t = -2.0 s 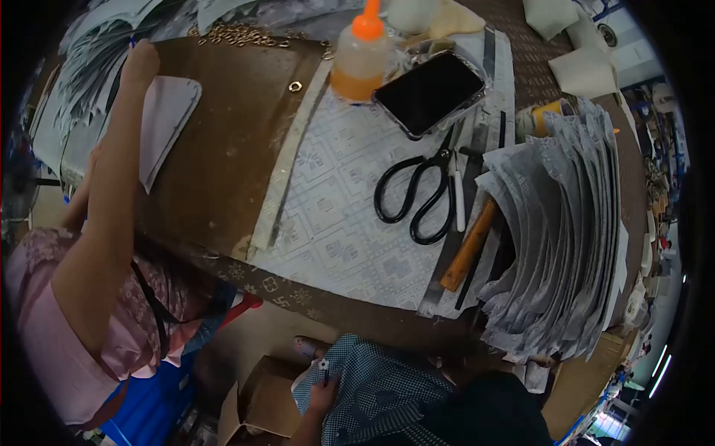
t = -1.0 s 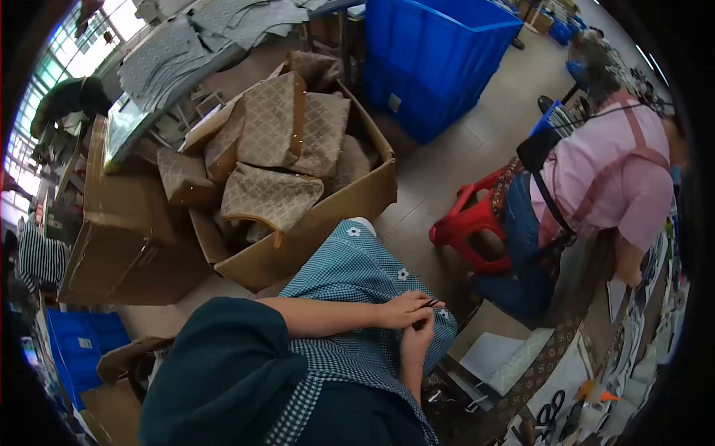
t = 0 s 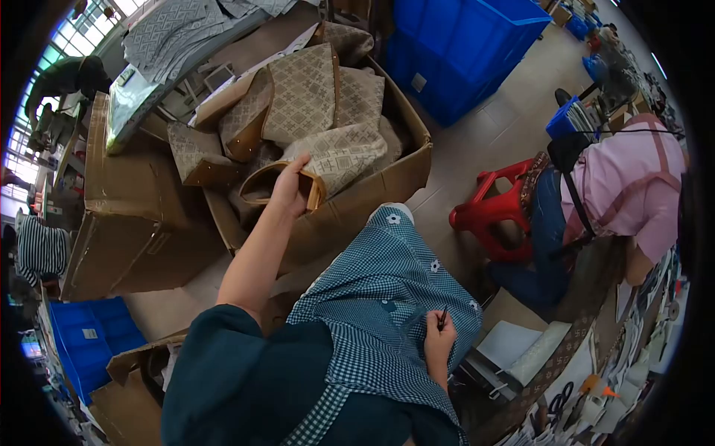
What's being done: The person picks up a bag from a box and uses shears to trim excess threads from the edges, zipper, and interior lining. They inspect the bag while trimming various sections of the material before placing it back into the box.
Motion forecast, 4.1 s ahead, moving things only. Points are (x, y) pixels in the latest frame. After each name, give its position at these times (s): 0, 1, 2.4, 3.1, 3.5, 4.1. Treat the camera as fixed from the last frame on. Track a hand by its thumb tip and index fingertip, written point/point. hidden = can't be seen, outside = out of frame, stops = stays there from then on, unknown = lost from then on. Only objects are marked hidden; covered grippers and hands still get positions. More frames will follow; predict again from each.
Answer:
beige patterned bag with tan trim: (322, 165) (544, 381) (513, 283) (503, 316) (498, 315) (497, 315)
small black thread snips: (442, 319) (531, 421) (498, 339) (513, 326) stops
left hand: (305, 152)/(317, 155) (510, 409)/(498, 421) (500, 318)/(507, 305) (524, 306)/(523, 301) stops
right hand: (431, 313)/(428, 316) (534, 402)/(558, 397) (485, 323)/(508, 309) (513, 332)/(515, 319) (513, 332)/(517, 326) (513, 332)/(519, 328)

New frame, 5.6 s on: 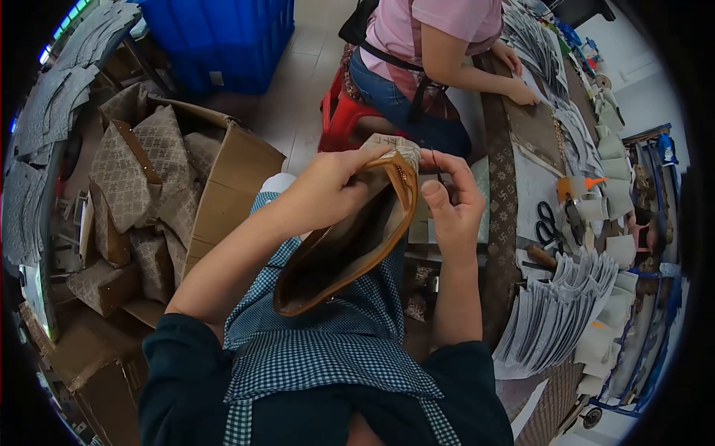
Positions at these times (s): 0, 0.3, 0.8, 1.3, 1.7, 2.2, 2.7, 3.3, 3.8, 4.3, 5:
beige patterned bag with tan trim: (352, 234) (360, 228) (335, 230) (354, 243) (358, 236) (357, 247) (355, 168) (350, 178) (361, 178) (352, 181) (349, 179)
small black thread snips: (438, 178) (435, 171) (374, 152) (404, 176) (406, 179) (424, 200) (409, 190) (422, 223) (407, 210) (385, 199) (386, 191)
left hand: (365, 185)/(389, 146) (373, 190)/(390, 155) (308, 186)/(337, 166) (358, 201)/(357, 159) (352, 215)/(354, 206) (374, 206)/(373, 196) (385, 206)/(389, 191) (369, 223)/(378, 195) (378, 224)/(387, 195) (371, 220)/(364, 208) (380, 218)/(376, 204)
right hand: (416, 187)/(428, 158) (418, 176)/(424, 161) (366, 159)/(361, 159) (396, 185)/(386, 183) (399, 188)/(388, 185) (404, 193)/(408, 184) (389, 192)/(408, 177) (388, 222)/(409, 199) (402, 205)/(411, 200) (383, 211)/(391, 189) (393, 199)/(405, 194)

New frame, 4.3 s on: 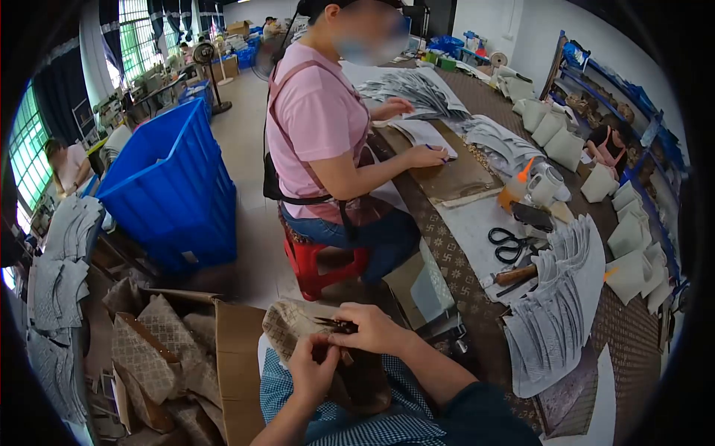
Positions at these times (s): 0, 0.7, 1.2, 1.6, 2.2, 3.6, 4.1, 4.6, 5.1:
beige patterned bag with tan trim: (304, 326) (302, 326) (301, 322) (325, 344) (317, 347) (342, 217) stops
small black thread snips: (338, 324) (344, 321) (337, 320) (362, 314) (370, 324) (326, 179) stops
left hand: (334, 345)/(325, 339) (338, 341)/(331, 333) (330, 339)/(324, 331) (323, 341)/(317, 337) (307, 341)/(302, 335) (305, 356)/(306, 351) (308, 365)/(308, 362) (312, 366)/(313, 362) (315, 366)/(315, 362)
right hand: (332, 338)/(333, 319) (338, 325)/(347, 317) (332, 323)/(340, 315) (359, 315)/(363, 319) (365, 323)/(369, 319) (346, 366)/(344, 359) (345, 373)/(343, 367) (343, 377)/(342, 373) (343, 379)/(342, 374)

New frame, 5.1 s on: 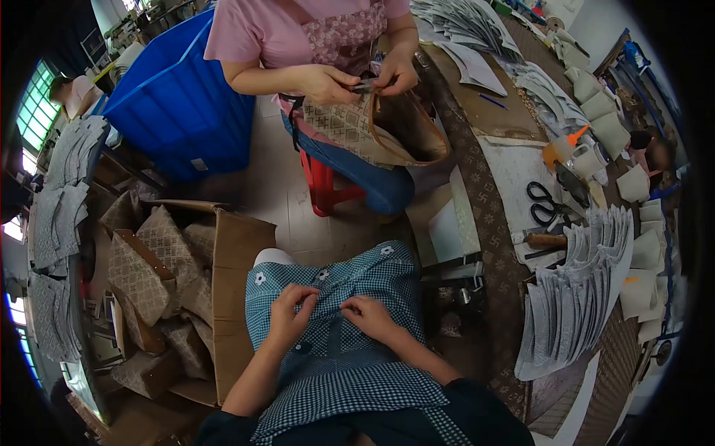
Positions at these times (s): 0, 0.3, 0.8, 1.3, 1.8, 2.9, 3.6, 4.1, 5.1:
left hand: (315, 297)/(316, 291) (316, 298)/(317, 293) (316, 299)/(317, 294) (317, 302)/(319, 296) (318, 303)/(319, 298) (317, 308)/(318, 303) (318, 308)/(319, 303) (320, 310)/(321, 305) (312, 311)/(311, 303)
right hand: (343, 313)/(343, 307) (343, 314)/(342, 307) (344, 314)/(343, 306) (344, 314)/(344, 308) (344, 314)/(344, 308) (345, 316)/(345, 310) (344, 315)/(344, 310) (344, 315)/(344, 310) (356, 306)/(356, 299)

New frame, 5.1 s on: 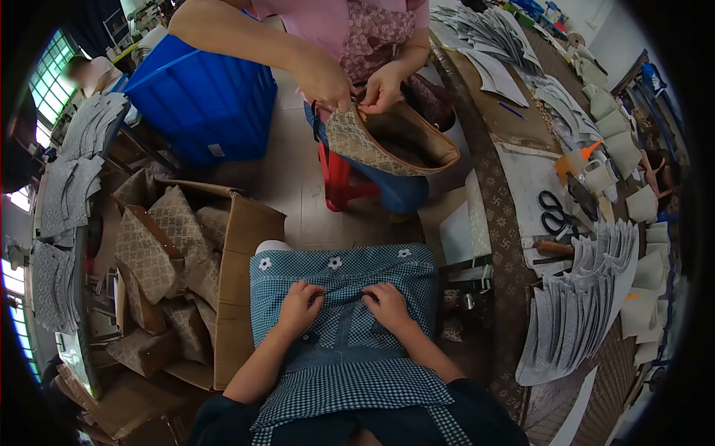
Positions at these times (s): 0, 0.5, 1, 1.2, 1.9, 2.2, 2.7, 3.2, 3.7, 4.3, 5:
left hand: (321, 299)/(321, 291) (321, 309)/(322, 297) (321, 306)/(317, 303) (320, 302)/(316, 301) (341, 307)/(339, 305) stops
right hand: (365, 298)/(365, 292) (375, 301)/(375, 295) (381, 299)/(381, 294) (378, 299)/(378, 294) (371, 296)/(371, 293) stops

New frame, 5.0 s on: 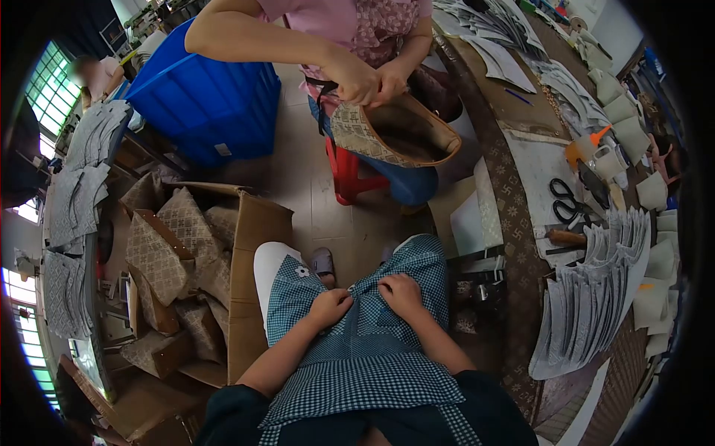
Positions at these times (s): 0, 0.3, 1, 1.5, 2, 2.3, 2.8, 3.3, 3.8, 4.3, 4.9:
left hand: (352, 300)/(349, 298) (353, 301)/(349, 299) (352, 299)/(349, 298) (352, 299)/(349, 298) (350, 299)/(349, 297) (351, 298)/(349, 296) (352, 296)/(349, 296) (351, 296)/(348, 296) (353, 296)/(350, 296) (343, 287)/(342, 283) (271, 390)/(275, 373)

